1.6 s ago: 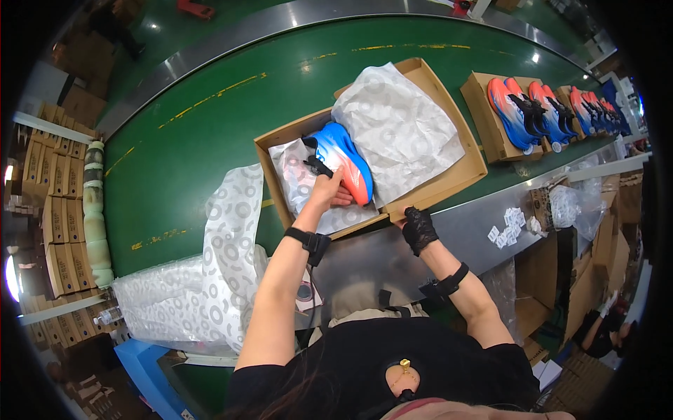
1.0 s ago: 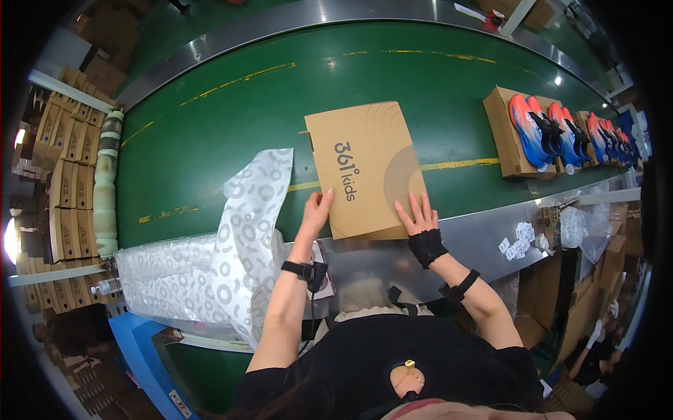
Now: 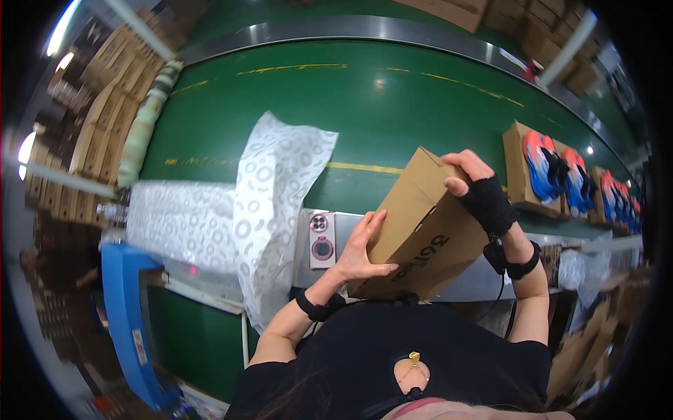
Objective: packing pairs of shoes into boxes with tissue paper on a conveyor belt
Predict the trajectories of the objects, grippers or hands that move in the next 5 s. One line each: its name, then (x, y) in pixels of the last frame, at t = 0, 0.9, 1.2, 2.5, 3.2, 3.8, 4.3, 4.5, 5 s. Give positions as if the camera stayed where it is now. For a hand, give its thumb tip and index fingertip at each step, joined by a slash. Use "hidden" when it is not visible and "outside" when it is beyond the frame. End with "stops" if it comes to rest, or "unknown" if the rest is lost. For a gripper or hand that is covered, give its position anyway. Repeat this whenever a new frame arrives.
brown 361 kids shoebox: (421, 231) (187, 338) (187, 338) hidden hidden hidden hidden hidden hidden
brown 361 kids shoebox: (520, 171) (520, 171) (520, 171) (520, 171) (485, 170) (478, 171) stops
blue and coral sneaker: (555, 166) (555, 166) (555, 166) (462, 236) (459, 242) stops
white patterned tissue sheet: (268, 210) (278, 226) (277, 186) (377, 178) (407, 169) (399, 156) (415, 170) (417, 175) (473, 157)
left hand: (391, 268)/(380, 210) (242, 215)/(235, 217) (288, 179)/(288, 173) (421, 210)/(410, 211) (453, 192)/(450, 185) (442, 181)/(452, 166) (455, 204)/(463, 194) (459, 212)/(466, 203) (405, 199)/(393, 174)
right hand: (446, 184)/(449, 163) (438, 226)/(437, 208) (479, 235)/(481, 222) (476, 234)/(474, 227) (541, 212)/(544, 208) (505, 216)/(516, 201) (498, 139)/(509, 129) (469, 150)/(494, 136) (566, 153)/(573, 150)

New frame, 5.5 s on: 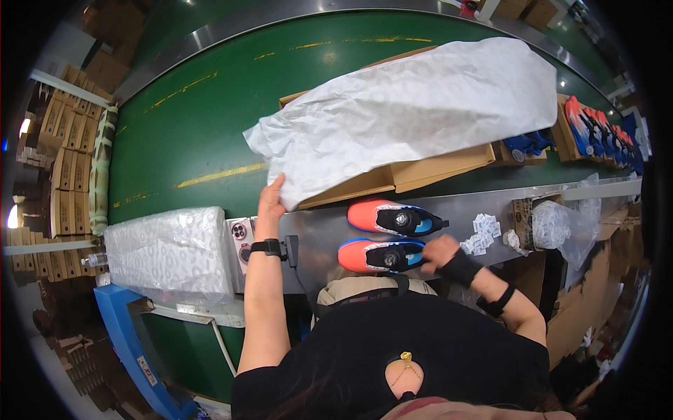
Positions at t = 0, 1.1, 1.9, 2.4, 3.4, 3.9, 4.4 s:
brown 361 kids shoebox: (389, 163) (389, 163) (389, 163) (352, 126) (309, 139) (186, 256) (188, 359)
brown 361 kids shoebox: (515, 154) (515, 154) (515, 154) (515, 154) (515, 154) (515, 154) (481, 119)
blue and coral sneaker: (394, 218) (394, 218) (328, 197) (333, 138) hidden hidden hidden
white patterned tissue sheet: (405, 113) (368, 123) (358, 98) (358, 98) hidden hidden hidden
left hand: (284, 175)/(288, 174) (333, 162)/(327, 142) (325, 212)/(308, 183) (329, 143)/(338, 154) (281, 172)/(293, 172) (195, 311)/(201, 285) (221, 279)/(235, 272)
right hand: (427, 271)/(428, 258) (363, 162)/(365, 140) (358, 202)/(343, 180) (388, 175)/(390, 173) (354, 178)/(337, 165) (369, 209)/(351, 191) (444, 157)/(446, 161)

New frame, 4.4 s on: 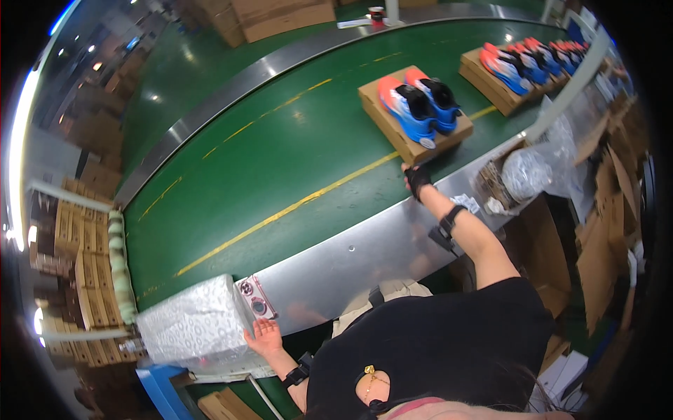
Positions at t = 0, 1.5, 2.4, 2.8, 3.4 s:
brown 361 kids shoebox: (412, 121) (334, 190) (307, 180) (332, 172) (343, 174)
blue and coral sneaker: (407, 109) (307, 171) (352, 287) (366, 288) (366, 288)
blue and coral sneaker: (433, 99) (333, 152) (345, 239) (354, 258) (354, 258)
left hand: (241, 334)/(253, 326) (292, 142)/(290, 145) (277, 213)/(281, 221) (332, 178)/(320, 192) (283, 237)/(284, 240)
right hand: (400, 169)/(404, 171) (329, 122)/(327, 119) (376, 265)/(358, 261) (366, 227)/(364, 200) (441, 231)/(451, 225)

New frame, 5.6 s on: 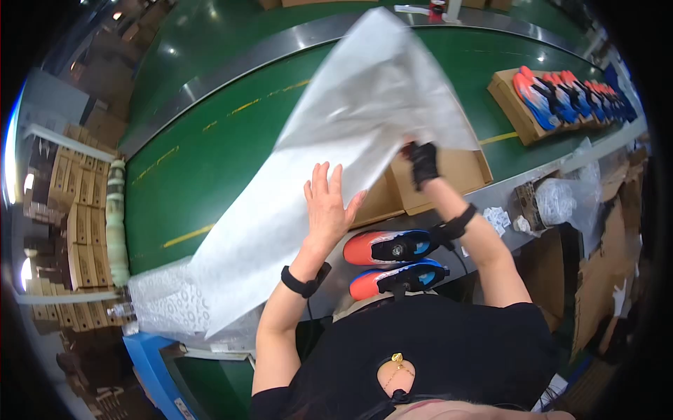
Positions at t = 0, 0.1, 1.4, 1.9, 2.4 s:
blue and coral sneaker: (397, 280) (397, 280) (346, 165) hidden hidden
white patterned tissue sheet: (321, 168) (344, 152) (358, 155) (343, 149) (344, 161)
left hand: (356, 192)/(334, 167) (340, 204)/(323, 178) (238, 201)/(234, 206) (330, 184)/(327, 177) (365, 253)/(361, 235)
right hand: (403, 135)/(400, 143) (447, 118)/(445, 123) (377, 190)/(381, 194) (357, 202)/(359, 187) (413, 254)/(398, 229)

